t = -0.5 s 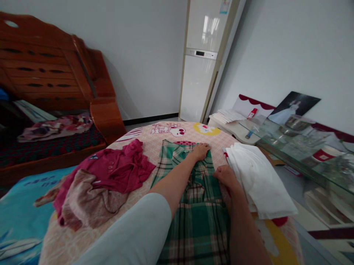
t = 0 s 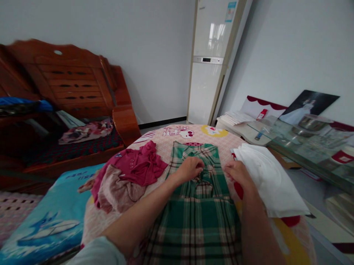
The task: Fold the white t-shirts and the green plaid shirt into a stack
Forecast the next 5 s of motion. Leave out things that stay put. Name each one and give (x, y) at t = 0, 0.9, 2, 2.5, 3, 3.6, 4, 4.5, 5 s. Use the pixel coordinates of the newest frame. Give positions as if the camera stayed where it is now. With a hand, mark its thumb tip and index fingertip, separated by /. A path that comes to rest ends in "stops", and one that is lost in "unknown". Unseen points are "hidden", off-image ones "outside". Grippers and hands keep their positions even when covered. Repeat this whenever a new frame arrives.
green plaid shirt: (196, 205) (195, 204) (197, 202) (197, 199) (197, 199) (196, 185) (197, 175) (195, 173) (198, 175)
left hand: (202, 169)/(204, 169) (199, 177)/(203, 180) (195, 173)/(198, 172) (178, 207)/(178, 197) (185, 209)/(187, 201) (184, 160)/(187, 158) (184, 147)/(186, 145) (193, 173)/(195, 163) (194, 175)/(197, 165)
right hand: (223, 169)/(224, 172) (209, 185)/(210, 178) (224, 193)/(223, 187) (226, 202)/(224, 199) (219, 204)/(216, 198) (216, 161)/(213, 159) (211, 147)/(209, 146) (202, 168)/(202, 160) (223, 156)/(220, 153)

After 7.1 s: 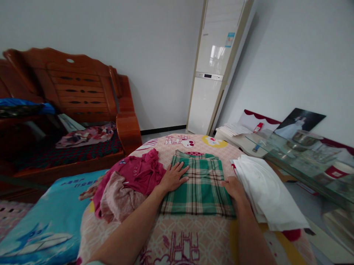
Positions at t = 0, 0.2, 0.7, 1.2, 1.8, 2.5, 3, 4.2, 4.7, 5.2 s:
left hand: (188, 178)/(189, 167) (187, 177)/(188, 166) (187, 176)/(187, 165) (185, 173)/(185, 163) (169, 165)/(172, 163) (172, 167)/(171, 168) (170, 165)/(172, 158) (193, 180)/(194, 169) stops
right hand: (222, 181)/(225, 185) (224, 182)/(226, 187) (208, 177)/(208, 169) (203, 181)/(206, 171) stops

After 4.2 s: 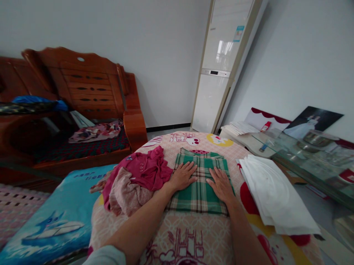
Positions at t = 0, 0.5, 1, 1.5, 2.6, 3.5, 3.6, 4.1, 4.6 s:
right hand: (208, 180)/(210, 169) (208, 177)/(210, 165) (205, 180)/(208, 169) (206, 179)/(209, 168) (210, 176)/(210, 170) (236, 168)/(217, 159) (235, 168)/(217, 159) (235, 167)/(219, 159) (235, 166)/(220, 161)

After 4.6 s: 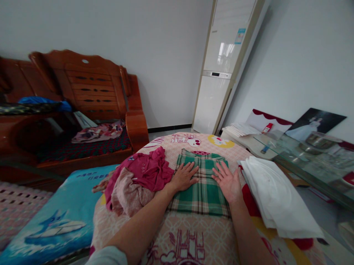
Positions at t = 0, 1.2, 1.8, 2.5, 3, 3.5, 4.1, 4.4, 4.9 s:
green plaid shirt: (202, 183) (202, 183) (203, 184) (203, 184) (205, 181) (205, 196) (205, 193) stops
left hand: (198, 180)/(199, 168) (197, 179)/(198, 168) (183, 157)/(181, 152) (187, 153)/(187, 152) (187, 151)/(185, 152) (180, 180)/(178, 192) (181, 190)/(181, 188) (179, 188)/(179, 189) (187, 191)/(189, 192)
right hand: (237, 167)/(222, 162) (232, 169)/(225, 166) (224, 157)/(227, 154) unknown

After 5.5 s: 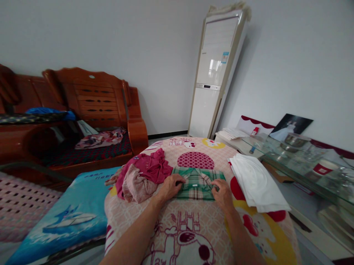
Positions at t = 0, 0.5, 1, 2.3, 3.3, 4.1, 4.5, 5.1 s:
left hand: (180, 185)/(186, 183) (189, 190)/(193, 188) (188, 187)/(191, 188) (196, 194)/(199, 190) (190, 192)/(192, 179) stops
right hand: (216, 187)/(210, 183) (209, 188)/(207, 189) (209, 189)/(206, 192) (205, 185)/(204, 177) (197, 194)/(199, 179) (203, 190)/(207, 179) (205, 187)/(210, 176) (219, 182)/(220, 175)

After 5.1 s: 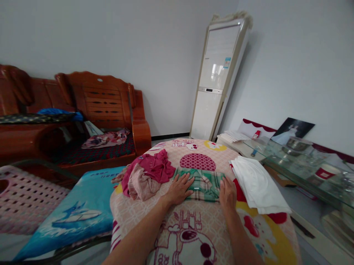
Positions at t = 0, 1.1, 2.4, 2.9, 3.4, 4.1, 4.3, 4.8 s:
green plaid shirt: (201, 185) (199, 185) (198, 184) (220, 177) (262, 173) (258, 179) stops
right hand: (221, 183)/(221, 177) (223, 184)/(227, 182) (223, 185)/(223, 175) (242, 184)/(242, 177) (268, 192)/(279, 188) (213, 181)/(212, 175) (210, 184)/(208, 179) (212, 184)/(209, 181)

